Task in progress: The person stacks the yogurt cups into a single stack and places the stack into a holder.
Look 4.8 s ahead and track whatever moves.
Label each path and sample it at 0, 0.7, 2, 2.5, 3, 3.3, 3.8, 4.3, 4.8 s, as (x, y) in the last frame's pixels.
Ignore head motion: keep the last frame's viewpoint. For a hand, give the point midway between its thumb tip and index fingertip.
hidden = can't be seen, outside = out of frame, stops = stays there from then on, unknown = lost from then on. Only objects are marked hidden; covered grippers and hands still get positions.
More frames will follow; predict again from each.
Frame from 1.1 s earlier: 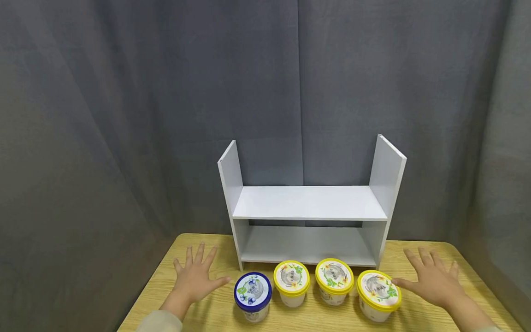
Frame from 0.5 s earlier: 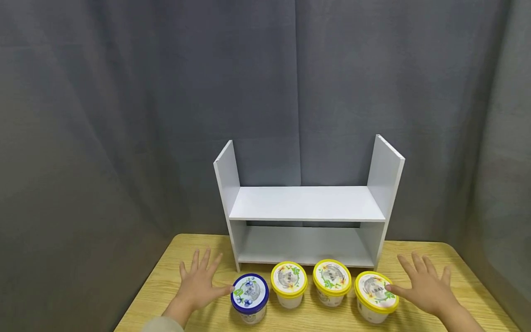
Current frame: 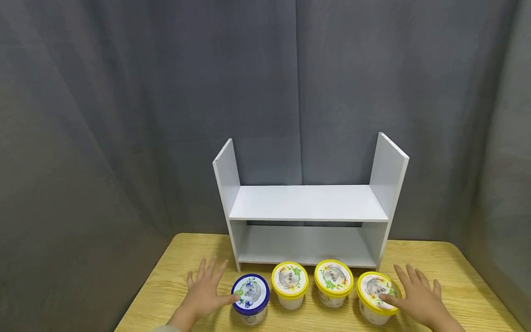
yogurt cup with yellow lid: (378, 297) (378, 297) (379, 297) (381, 298) (385, 291) (380, 284) (371, 277) (345, 268) (313, 270)
left hand: (236, 271) (243, 283) (248, 288) stops
right hand: (382, 274) (378, 282) (379, 286) (383, 288) (388, 282) (382, 274) (373, 267) (350, 260) (317, 261)

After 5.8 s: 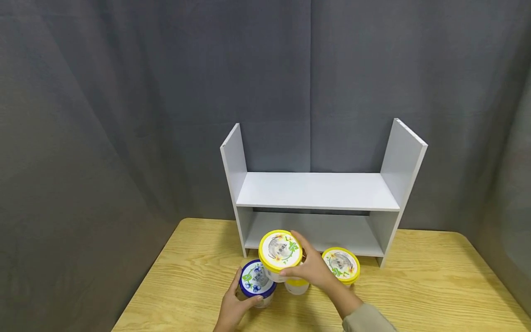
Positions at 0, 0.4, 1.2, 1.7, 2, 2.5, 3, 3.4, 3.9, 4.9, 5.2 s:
yogurt cup with yellow lid: (280, 255) (272, 257) (259, 265) stops
right hand: (286, 245) (279, 247) (266, 251) (264, 251) (262, 251) (264, 250) (272, 247) (287, 246) (306, 248) (337, 252) (339, 254)

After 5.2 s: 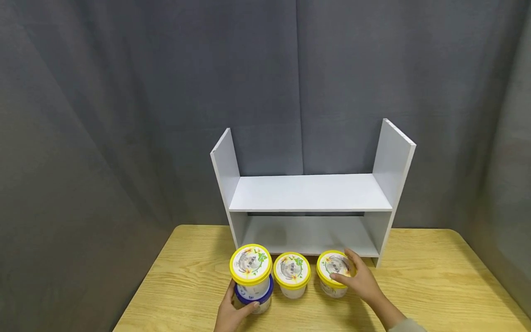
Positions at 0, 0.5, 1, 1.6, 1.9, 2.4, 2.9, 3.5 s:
yogurt cup with yellow lid: (334, 273) (336, 273) (336, 273) (342, 269) (341, 266) (325, 258) (309, 245) (288, 234)
right hand: (335, 255) (337, 262) (336, 263) (344, 258) (344, 253) (329, 246) (316, 233) (297, 223)

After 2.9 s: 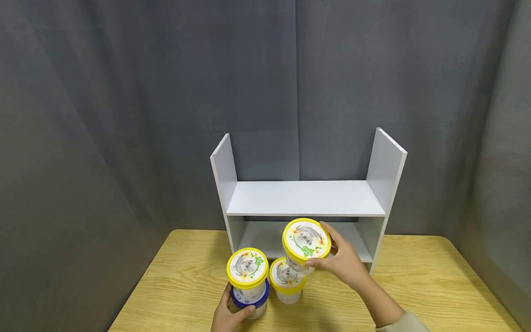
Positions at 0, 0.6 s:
yogurt cup with yellow lid: (306, 245) (287, 234)
right hand: (312, 236) (294, 226)

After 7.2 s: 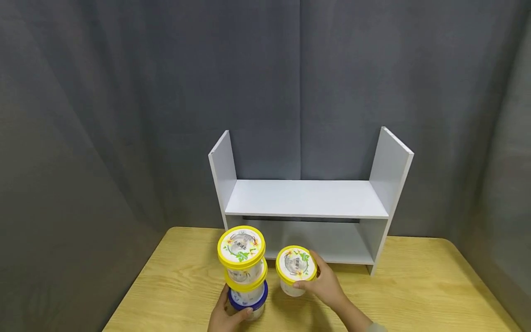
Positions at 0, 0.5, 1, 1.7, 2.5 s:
yogurt cup with yellow lid: (296, 270) (298, 260) (301, 247) (300, 228) (281, 214)
right hand: (301, 260) (304, 250) (307, 238) (306, 219) (289, 203)

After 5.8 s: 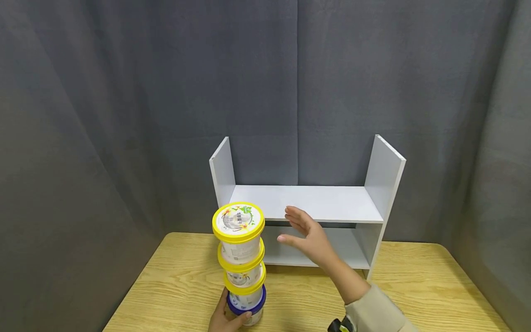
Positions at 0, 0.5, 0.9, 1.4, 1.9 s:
right hand: (282, 219) (311, 219) (333, 220) (363, 217) (385, 210)

